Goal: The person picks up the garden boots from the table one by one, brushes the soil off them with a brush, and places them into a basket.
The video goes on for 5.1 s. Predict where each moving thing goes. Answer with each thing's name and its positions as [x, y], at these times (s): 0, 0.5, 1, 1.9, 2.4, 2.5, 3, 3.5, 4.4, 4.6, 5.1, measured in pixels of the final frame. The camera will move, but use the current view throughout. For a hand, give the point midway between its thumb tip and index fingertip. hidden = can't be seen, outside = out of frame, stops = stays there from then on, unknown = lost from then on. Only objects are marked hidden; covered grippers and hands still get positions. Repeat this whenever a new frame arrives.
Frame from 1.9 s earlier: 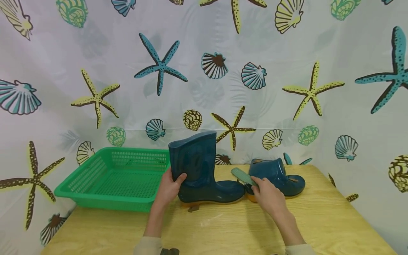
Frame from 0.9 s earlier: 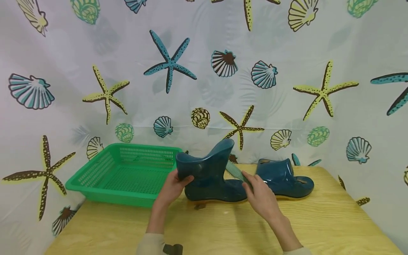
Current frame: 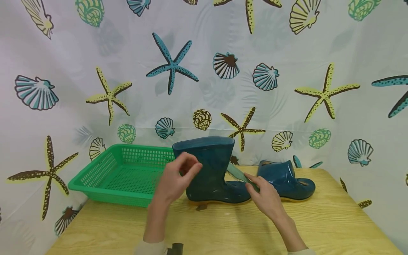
blue rubber boot: [208, 176] [209, 174] [206, 171] [211, 168] [220, 183] [223, 182] [228, 189] [231, 193] stops
pale green brush: [241, 177] [242, 177] [236, 178] [244, 166] [254, 164] [255, 163] [254, 165] [254, 164] [256, 167] [254, 170] [254, 173]
brown soil clump: hidden hidden hidden [209, 139] [229, 159] [231, 160] [233, 167] [238, 172] [236, 170] stops
left hand: [200, 162] [215, 176] [218, 171] [205, 165] [209, 163] [210, 162] [213, 163] [219, 165] stops
right hand: [244, 176] [244, 176] [240, 178] [248, 169] [262, 166] [263, 166] [261, 166] [261, 166] [264, 170] [261, 171] [261, 174]

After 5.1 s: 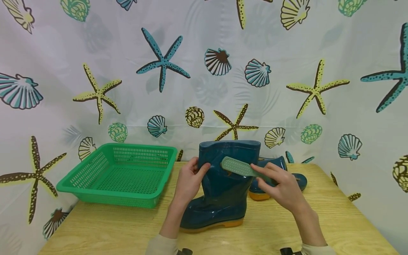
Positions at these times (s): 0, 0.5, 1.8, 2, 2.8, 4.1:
pale green brush: [246, 170] [249, 161] [244, 167] [243, 171] [245, 167] [242, 173]

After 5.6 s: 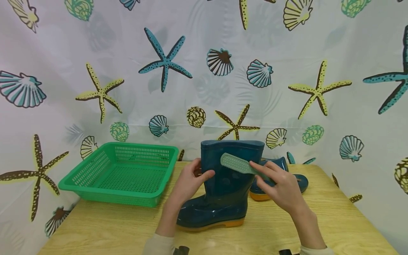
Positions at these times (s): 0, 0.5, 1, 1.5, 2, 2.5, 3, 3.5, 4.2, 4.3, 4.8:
blue rubber boot: [225, 189] [225, 189] [225, 187] [224, 179] [223, 172] [207, 153] [204, 152] [202, 149] [188, 141] [186, 141] [168, 136]
pale green brush: [245, 167] [246, 178] [249, 168] [244, 186] [244, 175] [240, 197] [238, 192] [239, 200] [237, 183] [235, 182] [220, 187]
brown soil clump: hidden hidden hidden [223, 170] [219, 178] [214, 187] [217, 181] [215, 220] [250, 234] stops
left hand: [214, 166] [213, 184] [212, 182] [210, 175] [208, 170] [197, 156] [195, 154] [193, 153] [181, 150] [180, 151] [169, 149]
right hand: [252, 169] [253, 176] [256, 170] [251, 182] [251, 175] [246, 193] [246, 189] [245, 195] [240, 181] [238, 180] [224, 186]

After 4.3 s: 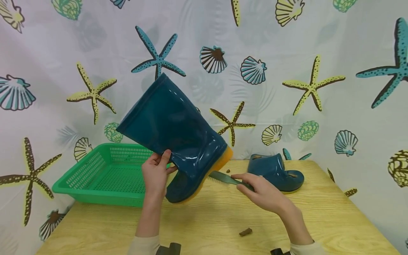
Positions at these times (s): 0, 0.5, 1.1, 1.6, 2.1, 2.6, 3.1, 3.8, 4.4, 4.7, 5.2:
blue rubber boot: [180, 140] [161, 136] [124, 137] [107, 141] [108, 132] [110, 130] [105, 124] [107, 137] [103, 145] stops
pale green brush: [230, 180] [215, 186] [214, 185] [221, 183] [224, 182] [226, 181] [226, 180] [225, 181] [225, 183] [226, 182] [230, 179]
left hand: [174, 150] [163, 149] [135, 149] [125, 148] [123, 138] [122, 135] [116, 131] [114, 143] [103, 152] [102, 153] [99, 146]
right hand: [233, 179] [220, 184] [220, 185] [225, 183] [228, 182] [230, 181] [231, 180] [230, 181] [229, 182] [231, 181] [234, 178]

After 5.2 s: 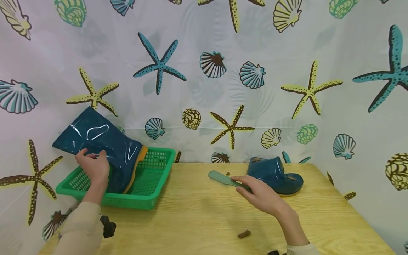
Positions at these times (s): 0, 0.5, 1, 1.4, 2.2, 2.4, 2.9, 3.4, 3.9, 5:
blue rubber boot: [271, 177] [271, 177] [271, 177] [271, 177] [271, 177] [270, 178] [269, 178] [266, 179] [264, 176] [243, 175]
pale green brush: [229, 181] [236, 174] [249, 168] [258, 166] [266, 164] [266, 164] [269, 163] [269, 162] [269, 162] [267, 158]
left hand: [101, 148] [152, 145] [197, 150] [221, 157] [249, 167] [248, 169] [246, 170] [246, 170] [246, 162] [227, 161]
right hand: [233, 180] [241, 175] [254, 170] [263, 167] [270, 166] [270, 166] [272, 166] [273, 166] [273, 166] [272, 162]

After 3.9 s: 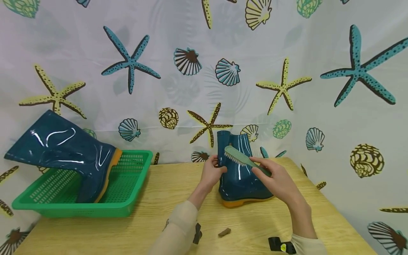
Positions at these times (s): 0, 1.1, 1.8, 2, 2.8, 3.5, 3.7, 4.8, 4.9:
blue rubber boot: [240, 174] [217, 175] [199, 186] [195, 188] [190, 189] stops
pale green brush: [245, 159] [243, 155] [231, 162] [227, 165] [217, 169] [212, 168] stops
left hand: [225, 160] [205, 160] [189, 174] [188, 177] stops
right hand: [250, 162] [248, 159] [237, 165] [234, 167] [225, 171] [219, 170] stops

